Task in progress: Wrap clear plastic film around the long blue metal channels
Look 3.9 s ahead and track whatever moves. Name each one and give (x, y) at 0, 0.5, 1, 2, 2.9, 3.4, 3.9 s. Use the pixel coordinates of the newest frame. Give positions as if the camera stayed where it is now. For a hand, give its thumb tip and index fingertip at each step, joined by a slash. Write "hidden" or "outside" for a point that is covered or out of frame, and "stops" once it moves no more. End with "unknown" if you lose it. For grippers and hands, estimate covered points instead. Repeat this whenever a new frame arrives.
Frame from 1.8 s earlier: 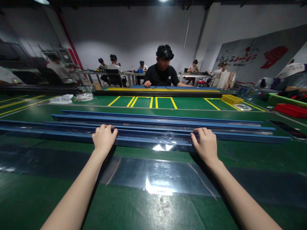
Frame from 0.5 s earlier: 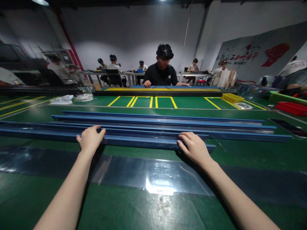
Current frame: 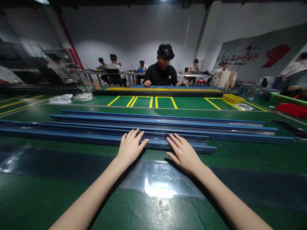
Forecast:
left hand: (146, 139)/(143, 132) (129, 136)/(129, 129) (149, 143)/(150, 134) (149, 142)/(149, 134) (154, 147)/(157, 137) (155, 148)/(156, 138) (163, 150)/(163, 142)
right hand: (167, 153)/(167, 138) (178, 141)/(178, 136) (172, 147)/(172, 137) (172, 147)/(171, 138) (169, 151)/(167, 139) (215, 131)/(212, 141) (211, 131)/(207, 144)

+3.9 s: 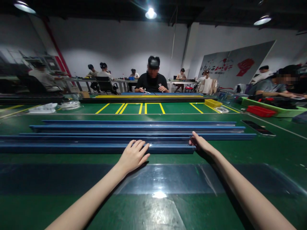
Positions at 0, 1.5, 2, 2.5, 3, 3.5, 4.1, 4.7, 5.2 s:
long blue metal channel: (98, 147) (104, 147) stops
clear plastic film strip: (100, 142) (106, 142) stops
left hand: (148, 154)/(149, 146) (162, 151)/(163, 144) (163, 151)/(163, 143) (163, 151)/(162, 145) stops
right hand: (192, 132)/(190, 145) (189, 139)/(194, 146) (190, 139)/(196, 145) (190, 138)/(194, 145) (190, 139)/(193, 145) (188, 143)/(192, 146) stops

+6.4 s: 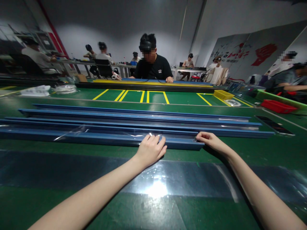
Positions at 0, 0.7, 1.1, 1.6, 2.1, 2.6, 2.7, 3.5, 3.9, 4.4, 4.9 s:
right hand: (196, 137)/(198, 141) (196, 137)/(198, 141) (196, 138)/(198, 141) (197, 137)/(198, 141) (196, 140)/(196, 142) (195, 140)/(196, 142) (196, 139)/(196, 142) (195, 139)/(196, 142) (195, 139)/(196, 142) (199, 133)/(202, 141) (180, 144)/(183, 145)

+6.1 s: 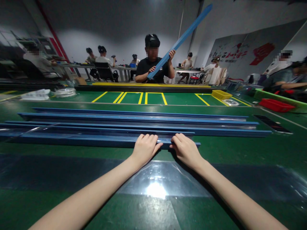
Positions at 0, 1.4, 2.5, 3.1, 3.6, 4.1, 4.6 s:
long blue metal channel: (99, 139) (112, 138) stops
clear plastic film strip: (101, 135) (111, 133) stops
right hand: (172, 144)/(173, 146) (202, 144)/(203, 145) (202, 145)/(203, 145) (202, 145)/(203, 144) (191, 147)/(194, 141) (190, 147)/(193, 141) (188, 147)/(191, 144)

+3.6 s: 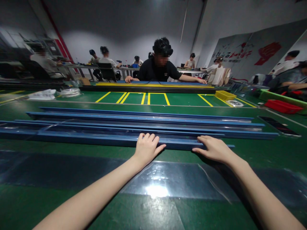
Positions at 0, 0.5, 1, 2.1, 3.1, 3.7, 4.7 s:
right hand: (194, 148)/(197, 142) (193, 148)/(196, 142) (192, 148)/(195, 145) (189, 145)/(193, 146) stops

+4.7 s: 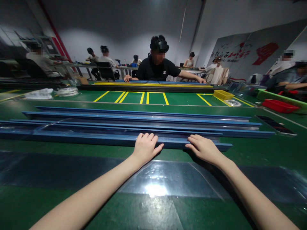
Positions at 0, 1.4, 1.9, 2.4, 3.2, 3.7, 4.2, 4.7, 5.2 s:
long blue metal channel: (115, 139) (115, 139) (112, 139) (107, 138) (108, 138) (120, 138) (122, 139) (124, 139) (125, 139)
clear plastic film strip: (114, 134) (114, 134) (111, 133) (106, 134) (107, 133) (118, 132) (119, 133) stops
left hand: (163, 144)/(156, 142) (163, 144)/(156, 142) (163, 144)/(156, 142) (163, 144)/(158, 140) (156, 140)/(158, 138) (163, 144)/(159, 135) (163, 145)/(157, 141) (163, 145)/(157, 141) (163, 145)/(155, 143)
right hand: (186, 144)/(189, 146) (186, 144)/(189, 147) (185, 145)/(189, 146) (183, 145)/(188, 144) (174, 143)/(174, 143) (194, 144)/(195, 144) (178, 145)/(177, 140) (178, 145)/(177, 136) (178, 145)/(176, 136)

